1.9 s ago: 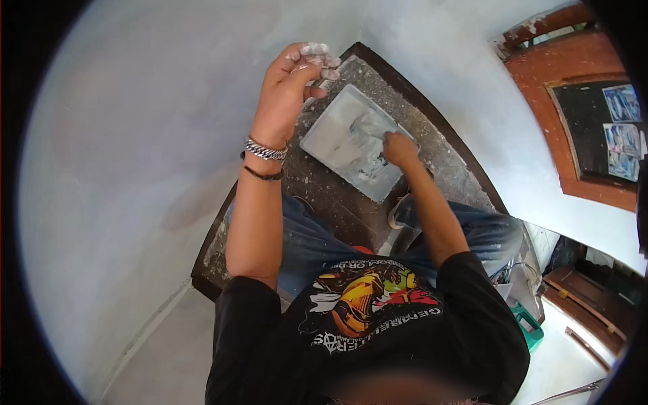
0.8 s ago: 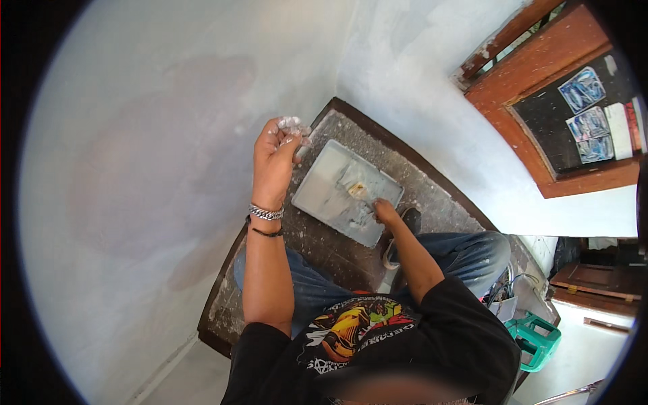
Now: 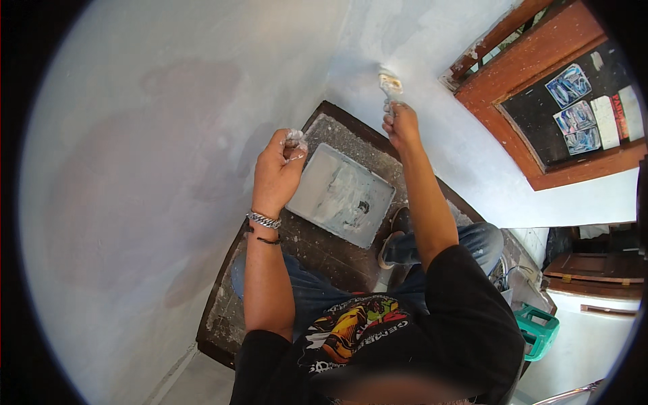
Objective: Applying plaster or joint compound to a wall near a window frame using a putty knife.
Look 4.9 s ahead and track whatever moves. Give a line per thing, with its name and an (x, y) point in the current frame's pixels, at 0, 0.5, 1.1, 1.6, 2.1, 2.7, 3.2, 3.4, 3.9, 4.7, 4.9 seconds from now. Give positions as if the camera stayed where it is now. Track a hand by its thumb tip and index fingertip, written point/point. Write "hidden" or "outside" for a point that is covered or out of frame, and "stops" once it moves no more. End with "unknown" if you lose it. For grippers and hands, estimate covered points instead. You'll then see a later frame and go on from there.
wide paintbrush with gray handle: (391, 86) (402, 36) (377, 34) (399, 7) outside outside (351, 173) (338, 179) (349, 190) (361, 185) (367, 174)
left hand: (302, 149)/(299, 137) (308, 146)/(302, 134) (319, 155)/(312, 142) (322, 153)/(315, 140) (327, 153)/(319, 140) (324, 157)/(318, 144) (294, 159)/(290, 152) (298, 163)/(291, 159) (298, 161)/(290, 156) (304, 157)/(296, 147) (303, 159)/(294, 149)
right hand: (394, 102)/(391, 104) (402, 52)/(399, 53) (367, 51)/(366, 53) (393, 28)/(390, 28) outside outside (363, 184)/(365, 180) (352, 189)/(350, 182) (364, 196)/(362, 202) (369, 206)/(371, 200) (371, 199)/(372, 196)

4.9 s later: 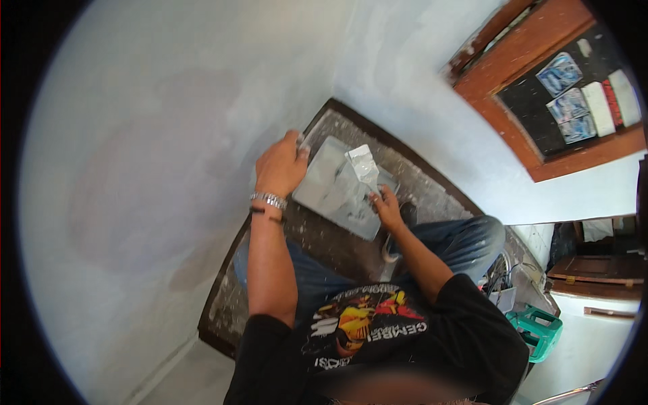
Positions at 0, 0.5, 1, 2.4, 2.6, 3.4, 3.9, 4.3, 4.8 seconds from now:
wide paintbrush with gray handle: (366, 168) outside outside hidden hidden outside outside outside outside
left hand: (304, 148)/(296, 140) (307, 148)/(298, 141) (310, 155)/(301, 145) (323, 160)/(315, 149) stops
right hand: (370, 192)/(371, 189) (491, 16)/(485, 15) outside unknown

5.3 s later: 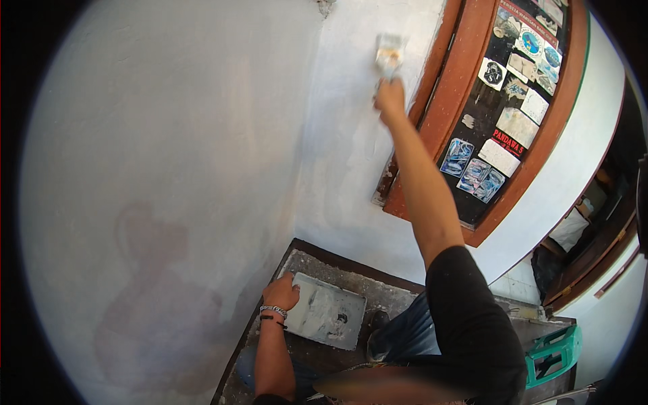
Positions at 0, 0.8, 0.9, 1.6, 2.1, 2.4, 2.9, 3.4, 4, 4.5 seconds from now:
wide paintbrush with gray handle: (390, 57) (394, 9) (389, 19) (389, 11) (392, 27) (374, 112) (364, 179) (357, 136) (341, 179) (384, 93)
right hand: (382, 78)/(382, 83) (402, 31)/(407, 31) (406, 34)/(411, 31) (420, 21)/(415, 13) (426, 34)/(413, 22) (396, 138)/(395, 144) (371, 193)/(371, 196) (366, 151)/(364, 159) (349, 188)/(346, 193) (393, 115)/(394, 117)

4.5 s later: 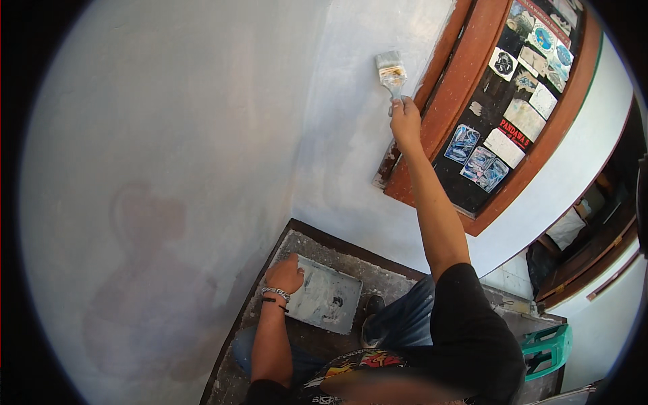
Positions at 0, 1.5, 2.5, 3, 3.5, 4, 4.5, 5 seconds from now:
wide paintbrush with gray handle: (392, 75) (416, 17) (414, 53) (405, 48) (412, 36) (421, 52) (425, 68) (384, 33)
left hand: (301, 269)/(294, 261) (305, 267)/(299, 259) (304, 270)/(298, 262) (302, 271)/(296, 262) (301, 268)/(294, 261) (299, 269)/(292, 262) (301, 271)/(294, 264) (314, 269)/(308, 262)
right hand: (400, 97)/(400, 99) (448, 33)/(431, 15) (434, 72)/(428, 59) (440, 63)/(423, 47) (451, 52)/(430, 38) (452, 65)/(433, 49) (452, 54)/(443, 50) (384, 14)/(384, 11)

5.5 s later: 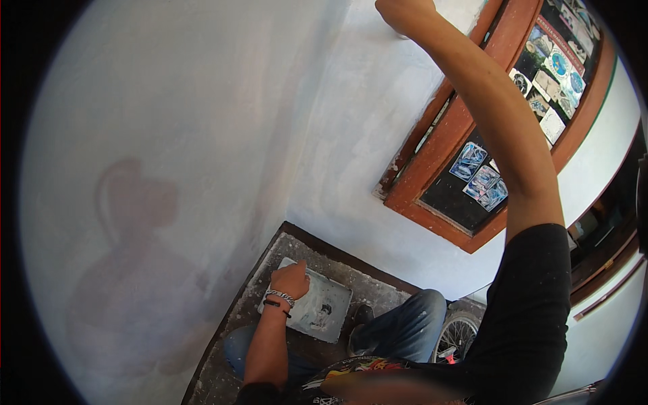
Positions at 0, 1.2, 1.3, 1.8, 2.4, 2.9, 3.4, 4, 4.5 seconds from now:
wide paintbrush with gray handle: (402, 33) outside (443, 8) outside outside (416, 10) (444, 10) (423, 16) (385, 78)
left hand: (304, 277)/(299, 269) (307, 280)/(300, 271) (304, 281)/(298, 273) (302, 280)/(297, 273) (296, 276)/(290, 269) (299, 280)/(293, 272) (304, 286)/(298, 278) (303, 286)/(298, 279) (300, 289)/(294, 282)
right hand: (397, 11)/(400, 10) (473, 16)/(471, 10) (475, 24)/(475, 14) outside outside (449, 23)/(448, 16) (432, 22)/(430, 25) (404, 35)/(405, 40) (383, 109)/(383, 115)

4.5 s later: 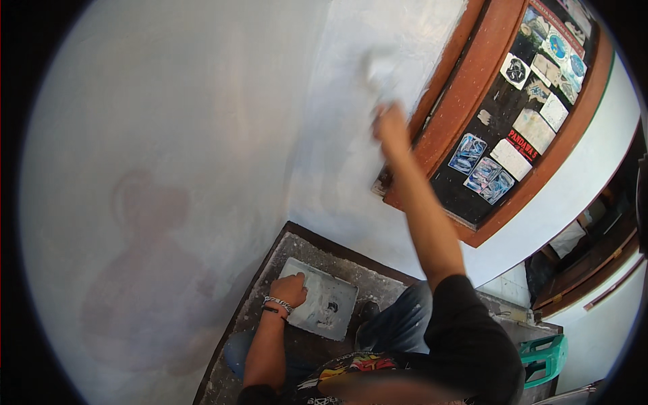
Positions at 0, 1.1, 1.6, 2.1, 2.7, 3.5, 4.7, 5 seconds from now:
wide paintbrush with gray handle: (380, 73) (309, 291) (302, 296) (328, 292) (345, 213) (431, 38) (398, 92) (381, 141)
left hand: (304, 289)/(298, 282) (274, 288)/(270, 281) (282, 287)/(278, 282) (285, 281)/(280, 278) (281, 283)/(276, 276) (281, 285)/(273, 277) (283, 285)/(277, 278) (284, 283)/(279, 276)
right hand: (380, 105)/(381, 110) (322, 302)/(321, 297) (319, 302)/(318, 298) (352, 318)/(347, 313) (360, 243)/(358, 242) (418, 70)/(435, 65) (389, 131)/(402, 122) (368, 170)/(377, 165)

